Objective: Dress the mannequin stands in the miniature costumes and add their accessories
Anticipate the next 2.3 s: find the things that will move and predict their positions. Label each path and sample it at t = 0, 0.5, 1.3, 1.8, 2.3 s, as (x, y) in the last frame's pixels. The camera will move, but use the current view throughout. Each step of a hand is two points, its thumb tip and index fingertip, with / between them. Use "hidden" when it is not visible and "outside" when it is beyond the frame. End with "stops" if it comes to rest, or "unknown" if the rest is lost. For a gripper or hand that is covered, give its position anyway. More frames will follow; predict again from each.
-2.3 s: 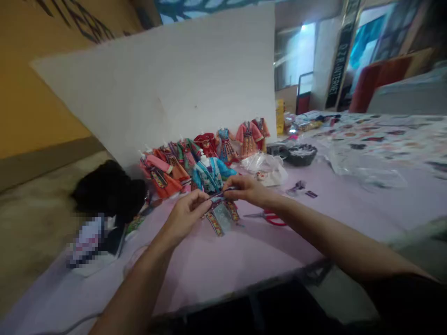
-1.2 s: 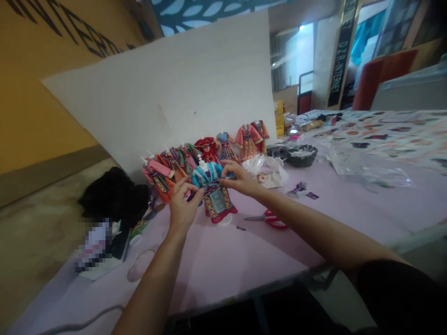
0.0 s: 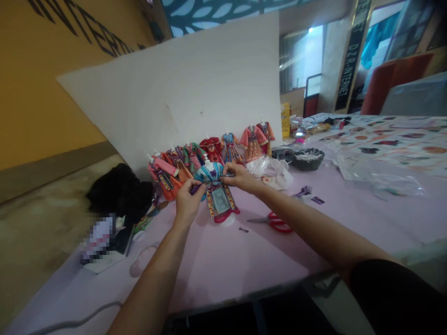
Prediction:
left hand: (206, 185)/(202, 186) (203, 184)/(204, 184) (205, 186)/(206, 180) (214, 188)/(212, 184) (221, 184)/(217, 181)

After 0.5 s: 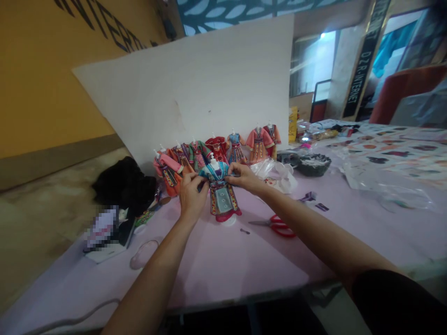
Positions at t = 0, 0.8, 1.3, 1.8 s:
left hand: (208, 182)/(209, 182) (210, 184)/(211, 179) (219, 186)/(217, 182) (227, 184)/(221, 180)

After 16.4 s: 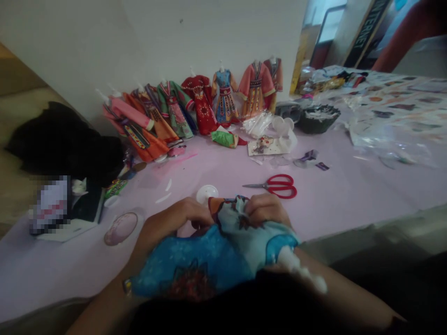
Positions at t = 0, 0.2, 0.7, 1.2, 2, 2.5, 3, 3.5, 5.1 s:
mannequin stand in blue costume: (234, 240) (227, 211) (204, 201) (203, 202) (201, 213) (207, 250) (218, 256) (220, 256) (210, 269)
miniature patterned apron with purple waistband: (222, 207) (218, 234) (195, 229) (198, 230) (190, 234) (203, 217) (216, 223) (218, 224) (209, 233)
left hand: (210, 228)/(213, 228) (209, 217)/(207, 216) (191, 211)/(181, 205) (194, 228)/(188, 215) (173, 209)/(176, 203) (185, 234)/(190, 231) (200, 233)/(203, 235) (203, 232)/(207, 236) (193, 240)/(191, 239)
right hand: (243, 253)/(249, 224) (232, 212)/(242, 196) (200, 201)/(211, 181) (201, 205)/(211, 184) (203, 231)/(213, 205) (218, 263)/(219, 246) (224, 278)/(229, 249) (225, 279)/(229, 252) (223, 281)/(217, 262)

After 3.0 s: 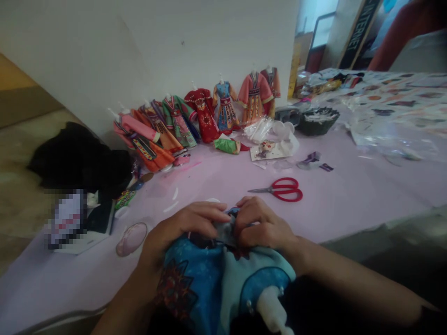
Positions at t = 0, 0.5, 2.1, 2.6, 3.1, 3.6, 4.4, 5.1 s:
mannequin stand in blue costume: (230, 261) (232, 261) (223, 274) (223, 274) (219, 279) (218, 284) (216, 288) (209, 295)
miniature patterned apron with purple waistband: (226, 228) (228, 230) (220, 239) (220, 239) (216, 230) (217, 232) (222, 231) hidden
left hand: (212, 238)/(215, 240) (215, 238)/(218, 242) (205, 247)/(203, 246) (208, 261)/(202, 265) (211, 262)/(213, 266) (215, 272)/(220, 273) (221, 265)/(224, 254) unknown
right hand: (238, 282)/(240, 254) (238, 284)/(241, 257) (237, 285)/(230, 267) (239, 285)/(228, 266) (234, 292)/(224, 273) (234, 297)/(226, 278) (227, 302)/(224, 276) (224, 300)/(206, 276)

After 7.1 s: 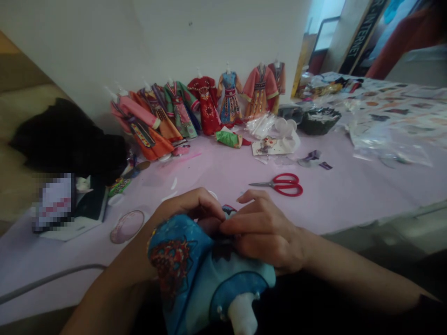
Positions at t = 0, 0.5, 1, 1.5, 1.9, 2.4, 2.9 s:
mannequin stand in blue costume: (220, 261) (216, 262) (216, 262) (222, 240) (229, 226) (237, 225) (239, 235)
miniature patterned apron with purple waistband: hidden (223, 223) (223, 223) (224, 207) (228, 199) (234, 196) (239, 212)
left hand: (225, 223)/(221, 222) (221, 223)/(217, 219) (222, 221)/(216, 215) (205, 243)/(212, 213) (219, 255)/(225, 217) (230, 252)/(238, 215) (221, 259)/(234, 237)
right hand: (247, 256)/(234, 252) (241, 266)/(228, 261) (232, 255)/(228, 260) (230, 234)/(234, 231) (238, 225)/(239, 222) (250, 231)/(236, 222) (267, 223)/(261, 191)

